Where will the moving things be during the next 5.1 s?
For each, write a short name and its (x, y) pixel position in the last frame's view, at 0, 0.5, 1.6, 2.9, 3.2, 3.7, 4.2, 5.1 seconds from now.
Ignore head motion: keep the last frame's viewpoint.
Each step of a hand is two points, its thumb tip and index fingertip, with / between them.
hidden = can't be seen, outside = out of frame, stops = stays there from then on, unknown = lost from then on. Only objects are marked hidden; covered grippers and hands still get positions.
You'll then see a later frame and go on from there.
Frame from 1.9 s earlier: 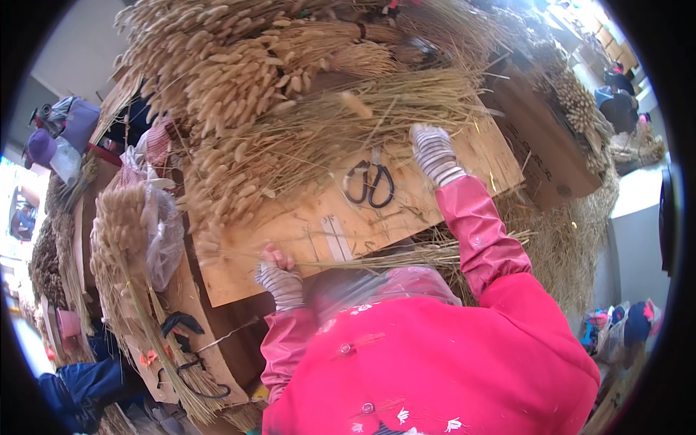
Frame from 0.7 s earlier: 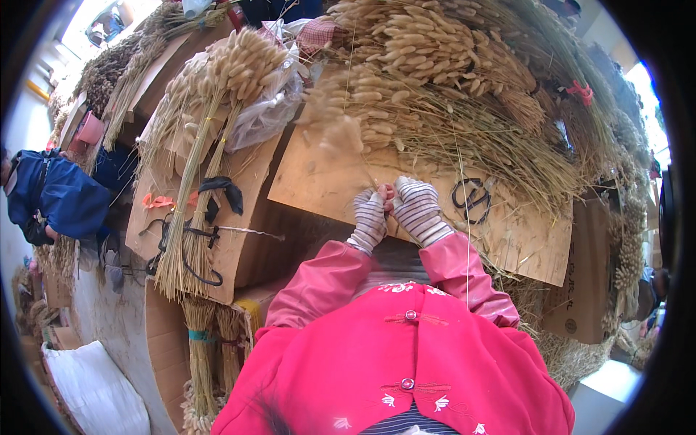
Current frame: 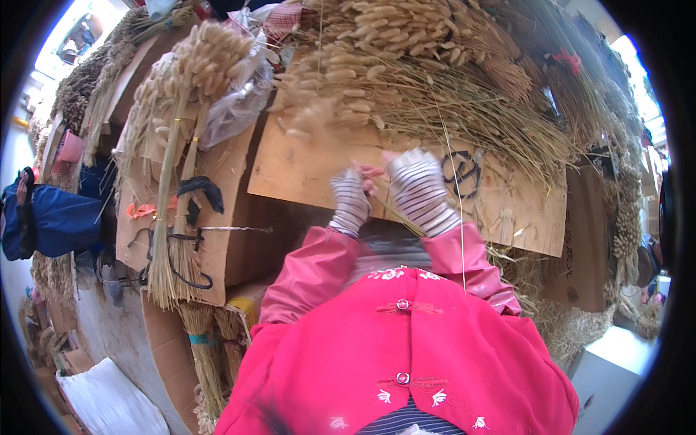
small bunch of bunny tail grass: (357, 179) (349, 175) (332, 186) (333, 193) stops
large loose sheaf of bunny tail grass: (419, 100) (419, 100) (419, 100) (419, 100) (419, 100) (419, 100) (409, 111) (408, 103)
left hand: (352, 161)/(366, 168) (344, 158)/(362, 162) (329, 172)/(348, 173) (329, 171)/(339, 167) (324, 172)/(335, 165) (330, 173)/(339, 169) (330, 175)/(338, 168) (336, 173)/(344, 168)
right hand: (396, 170)/(394, 159) (460, 170)/(457, 174) (454, 107)/(458, 94) (440, 157)/(449, 152) (465, 118)/(486, 92) (478, 121)/(482, 100) (477, 105)/(486, 87) (477, 98)/(480, 81)

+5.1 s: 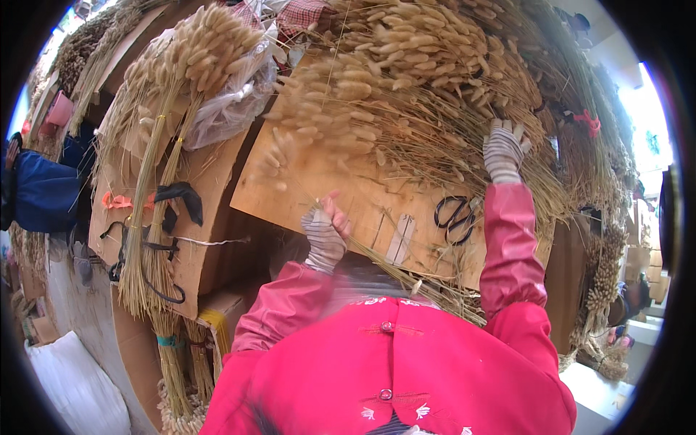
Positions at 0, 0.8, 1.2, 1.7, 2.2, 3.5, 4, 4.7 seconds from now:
small bunch of bunny tail grass: (324, 217) (320, 222) (320, 220) (320, 221) (323, 219) (320, 216) (317, 208) (319, 195)
large loose sheaf of bunny tail grass: (413, 130) (433, 143) (431, 138) (448, 110) (439, 130) (417, 154) stops
right hand: (488, 143)/(495, 125) (459, 168)/(468, 157) (465, 170)/(475, 156) (498, 152)/(507, 145) (480, 172)/(487, 166) (418, 154)/(422, 150) (387, 163)/(390, 149) (344, 210)/(353, 200)

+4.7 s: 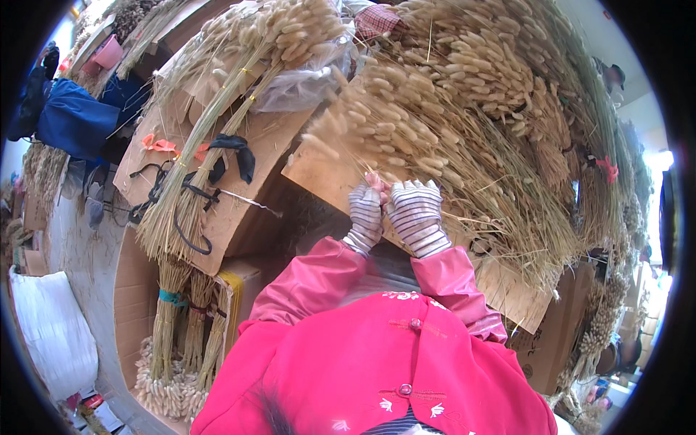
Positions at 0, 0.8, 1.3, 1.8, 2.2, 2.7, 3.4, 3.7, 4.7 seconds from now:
small bunch of bunny tail grass: (368, 183) (373, 175) (364, 190) (347, 210) (346, 217) (365, 182) (439, 163) (454, 166) (423, 168)
left hand: (373, 175)/(383, 172) (379, 182)/(386, 181) (370, 175)/(382, 181) (347, 191)/(358, 198) (348, 198)/(357, 205) (390, 191)/(385, 182) (454, 178)/(449, 189) (464, 185)/(459, 196) (436, 163)/(442, 177)
right hand: (387, 201)/(397, 194) (372, 171)/(378, 169) (426, 173)/(432, 172) (404, 196)/(408, 194) (383, 211)/(391, 209) (380, 175)/(382, 178) (454, 145)/(451, 148) (483, 124)/(478, 138) (501, 160)/(508, 153)

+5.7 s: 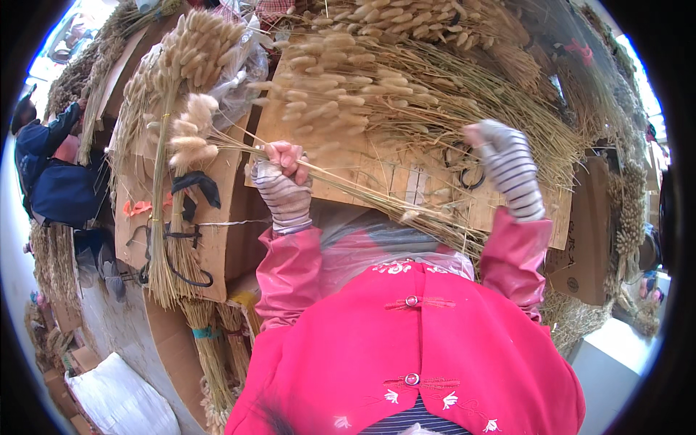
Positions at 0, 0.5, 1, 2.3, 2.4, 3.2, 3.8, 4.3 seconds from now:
small bunch of bunny tail grass: (281, 161) (282, 151) (275, 150) (330, 167) (338, 173) (378, 183) (360, 241) (351, 252)
left hand: (263, 145)/(281, 150) (287, 145)/(294, 152) (283, 140)/(301, 143) (317, 155)/(331, 160) (332, 160)/(346, 166) (403, 193)/(413, 199) (377, 237)/(390, 239) (357, 252)/(371, 249)
right hand: (471, 137)/(470, 140) (359, 162)/(370, 164) (383, 136)/(390, 139) (392, 204)/(407, 194) (401, 210)/(419, 202) (372, 149)/(375, 139) (422, 222)/(428, 221) (457, 202)/(454, 202)

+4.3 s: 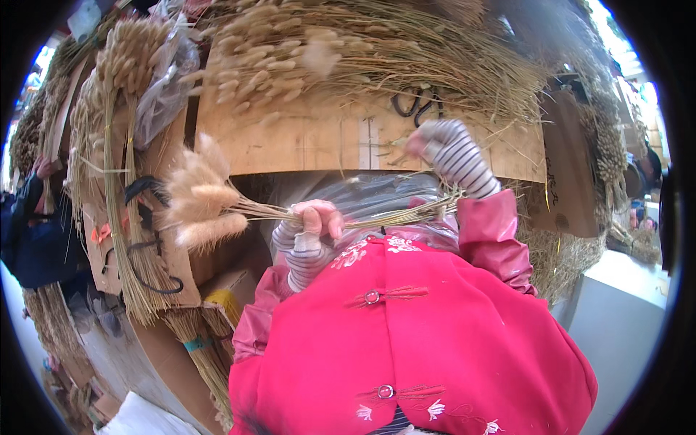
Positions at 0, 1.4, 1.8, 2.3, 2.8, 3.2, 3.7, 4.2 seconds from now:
small bunch of bunny tail grass: (304, 217) (301, 202) (290, 196) (285, 176) (276, 147) (274, 144) (266, 147) (261, 155)
single bunny tail grass stem: hidden hidden (363, 87) (306, 97) (286, 133) hidden hidden hidden
left hand: (310, 215)/(327, 209) (309, 194)/(323, 195) (297, 186)/(314, 188) (278, 164)/(292, 168) (279, 138)/(297, 137) (273, 133)/(296, 143) (259, 130)/(290, 134) (248, 137)/(281, 134)
right hand: (415, 144)/(412, 146) (484, 71)/(491, 69) (359, 91)/(363, 84) (327, 110)/(325, 104) (303, 133)/(302, 129) (294, 153)/(297, 142) (303, 151)/(302, 134) (321, 132)/(326, 130)

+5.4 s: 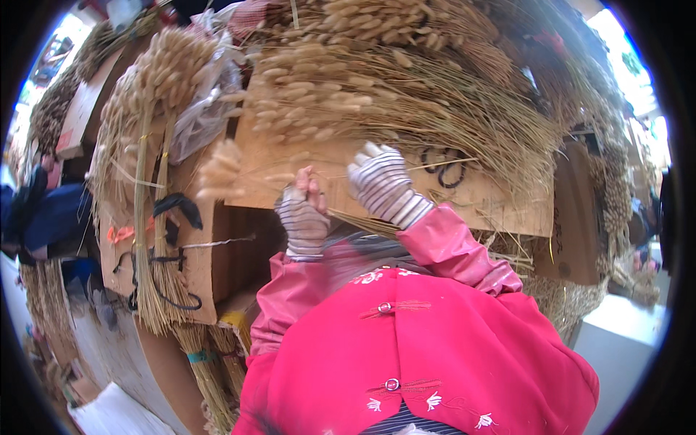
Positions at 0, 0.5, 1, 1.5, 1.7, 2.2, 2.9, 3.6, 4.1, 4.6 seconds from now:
small bunch of bunny tail grass: (299, 201) (303, 205) (295, 207) (296, 207) (295, 209) (279, 205) (282, 205) (309, 216) stops
left hand: (297, 171)/(309, 169) (303, 176)/(316, 178) (293, 176)/(306, 177) (298, 178)/(308, 173) (291, 182)/(300, 173) (287, 181)/(298, 171) (289, 185)/(298, 177) (311, 188)/(312, 182) stops
right hand: (354, 177)/(359, 175) (407, 163)/(416, 163) (468, 139)/(472, 142) (451, 115)/(454, 112) (458, 103)/(461, 88) (369, 303)/(319, 279) (348, 330)/(302, 327) (452, 165)/(455, 164) (453, 139)/(462, 135) (430, 128)/(436, 115)

